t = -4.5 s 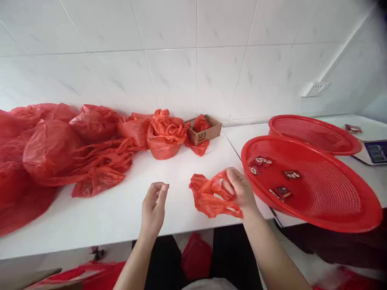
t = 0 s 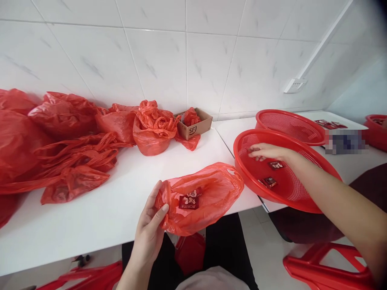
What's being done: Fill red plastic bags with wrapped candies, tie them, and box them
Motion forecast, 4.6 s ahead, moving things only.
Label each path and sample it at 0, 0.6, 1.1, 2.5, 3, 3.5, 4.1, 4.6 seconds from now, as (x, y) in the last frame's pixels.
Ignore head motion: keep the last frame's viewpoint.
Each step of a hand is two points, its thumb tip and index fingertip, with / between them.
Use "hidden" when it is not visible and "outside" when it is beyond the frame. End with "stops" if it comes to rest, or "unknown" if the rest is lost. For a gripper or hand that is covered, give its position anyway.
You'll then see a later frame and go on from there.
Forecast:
red plastic bag: (200, 199) (199, 198) (202, 203) (200, 205) (201, 206) (202, 207) (203, 210) (196, 210)
small red wrapped candy: (249, 151) (199, 201) (199, 201) hidden hidden hidden hidden hidden
dark red wrapped candy: (276, 165) (269, 165) (265, 165) (198, 208) (198, 208) (198, 208) (198, 208) hidden
dark red wrapped candy: (269, 182) (269, 182) (269, 182) hidden (186, 208) (186, 208) (186, 208) hidden
red and white wrapped candy: (270, 187) (270, 187) (270, 187) (270, 187) (263, 179) (259, 176) (215, 183) (195, 203)
left hand: (167, 201)/(161, 182) (163, 204)/(156, 184) (165, 204)/(157, 183) (162, 206)/(155, 186) (166, 205)/(159, 184) (167, 206)/(159, 185) (169, 205)/(160, 184) (162, 212)/(152, 190)
right hand: (249, 157)/(248, 155) (228, 152)/(223, 146) (261, 169)/(262, 165) unknown

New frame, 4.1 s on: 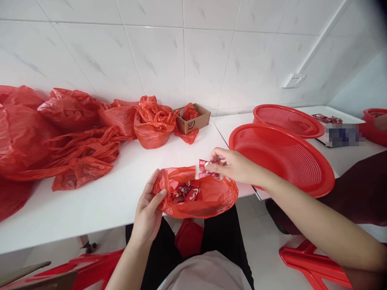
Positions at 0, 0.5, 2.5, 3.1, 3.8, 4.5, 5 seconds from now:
red plastic bag: (197, 193) (190, 193) (161, 165) (169, 156) (159, 162) (175, 164) (165, 161)
red and white wrapped candy: (207, 169) (189, 188) hidden hidden hidden hidden hidden
left hand: (165, 188)/(158, 171) (160, 194)/(150, 177) (96, 159)/(84, 158) (100, 136)/(103, 140) (104, 144)/(92, 155) unknown
right hand: (208, 167)/(214, 165) (220, 180)/(216, 171) (222, 119)/(221, 117) (206, 88)/(207, 86) (203, 105)/(203, 96) (218, 98)/(216, 89) (211, 103)/(211, 93)

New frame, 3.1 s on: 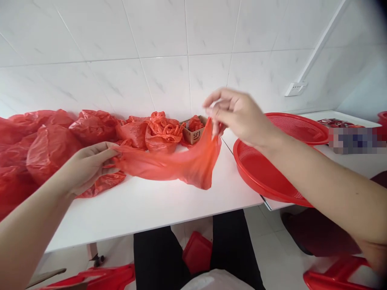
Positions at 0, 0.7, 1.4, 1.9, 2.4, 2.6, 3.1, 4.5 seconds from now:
red plastic bag: (178, 164) (169, 168) (183, 170) (175, 167) (176, 186) (169, 182) (186, 178) (182, 191)
left hand: (122, 147)/(123, 150) (124, 154)/(115, 163) unknown
right hand: (208, 107)/(209, 106) (206, 120)/(206, 112) (219, 113)/(217, 105) (213, 118)/(212, 110) (173, 141)/(168, 132) (183, 149)/(180, 142) (180, 153)/(173, 154) (210, 158)/(214, 165)

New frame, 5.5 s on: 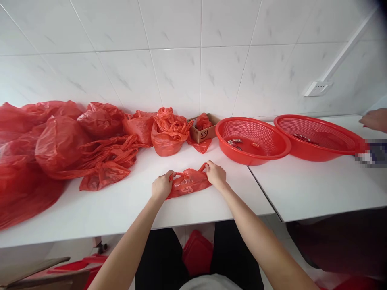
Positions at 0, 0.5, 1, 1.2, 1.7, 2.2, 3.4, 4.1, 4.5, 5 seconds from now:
red plastic bag: (189, 182) (189, 180) (186, 179) (186, 179) (173, 180) (108, 186) (97, 188) stops
red plastic bag: hidden hidden hidden hidden hidden hidden (184, 93) (212, 133) (229, 151) (216, 172)
left hand: (174, 177)/(174, 177) (174, 175)/(174, 171) (163, 178)/(162, 181) (168, 166)/(166, 159) (174, 174)/(171, 174) (112, 168)/(113, 164) (173, 150)/(170, 137) (168, 140)/(168, 138) (170, 123)/(158, 112) (195, 172)/(187, 163)
right hand: (208, 166)/(206, 169) (206, 164)/(206, 166) (215, 162)/(211, 164) (213, 162)/(212, 164) (211, 162)/(214, 160) (208, 162)/(209, 164) (195, 97)/(194, 98) (234, 122)/(228, 119) (255, 143)/(250, 144) (226, 162)/(224, 164)

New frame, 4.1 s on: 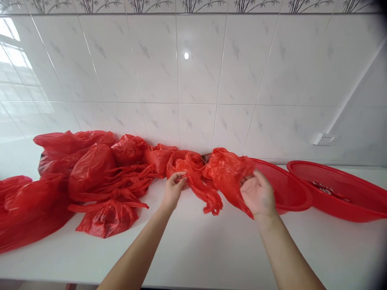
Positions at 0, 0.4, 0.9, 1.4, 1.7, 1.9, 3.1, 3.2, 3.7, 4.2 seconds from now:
red plastic bag: (231, 176) (248, 197) (235, 217) (216, 218) (208, 229) (208, 238) (212, 256) (215, 263) (214, 279) (223, 289)
red plastic colander basket: (284, 187) (284, 187) (284, 187) (284, 187) (284, 187) (284, 187) (284, 187) (284, 187) (272, 192) (276, 214)
dark red wrapped candy: hidden hidden hidden hidden hidden hidden hidden hidden (257, 198) (252, 205)
left hand: (188, 175)/(187, 172) (190, 159)/(181, 148) (212, 214)/(203, 201) (209, 226)/(210, 230) (212, 232)/(207, 224) (200, 233)/(202, 229) (175, 248)/(176, 215) (180, 251)/(177, 218) (177, 258)/(175, 226) (186, 254)/(180, 225)
right hand: (252, 168)/(246, 165) (275, 192)/(269, 192) (246, 208)/(243, 210) (222, 228)/(223, 217) (204, 244)/(207, 243) (208, 241)/(203, 234) (242, 289)/(229, 281) (237, 288)/(222, 280) (268, 219)/(263, 207) (254, 221)/(248, 206)

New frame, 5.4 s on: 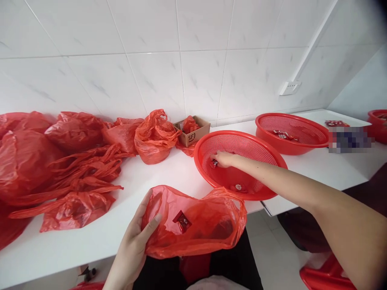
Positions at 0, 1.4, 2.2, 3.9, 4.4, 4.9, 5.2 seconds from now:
red plastic bag: (193, 222) (189, 221) (188, 217) (178, 221) (170, 229) (164, 189) (156, 206)
dark red wrapped candy: hidden (226, 156) (186, 208) (186, 208) hidden hidden hidden
left hand: (158, 211)/(150, 192) (158, 212)/(148, 192) (163, 206)/(150, 186) (141, 224)/(133, 203) (96, 194)/(103, 188) unknown

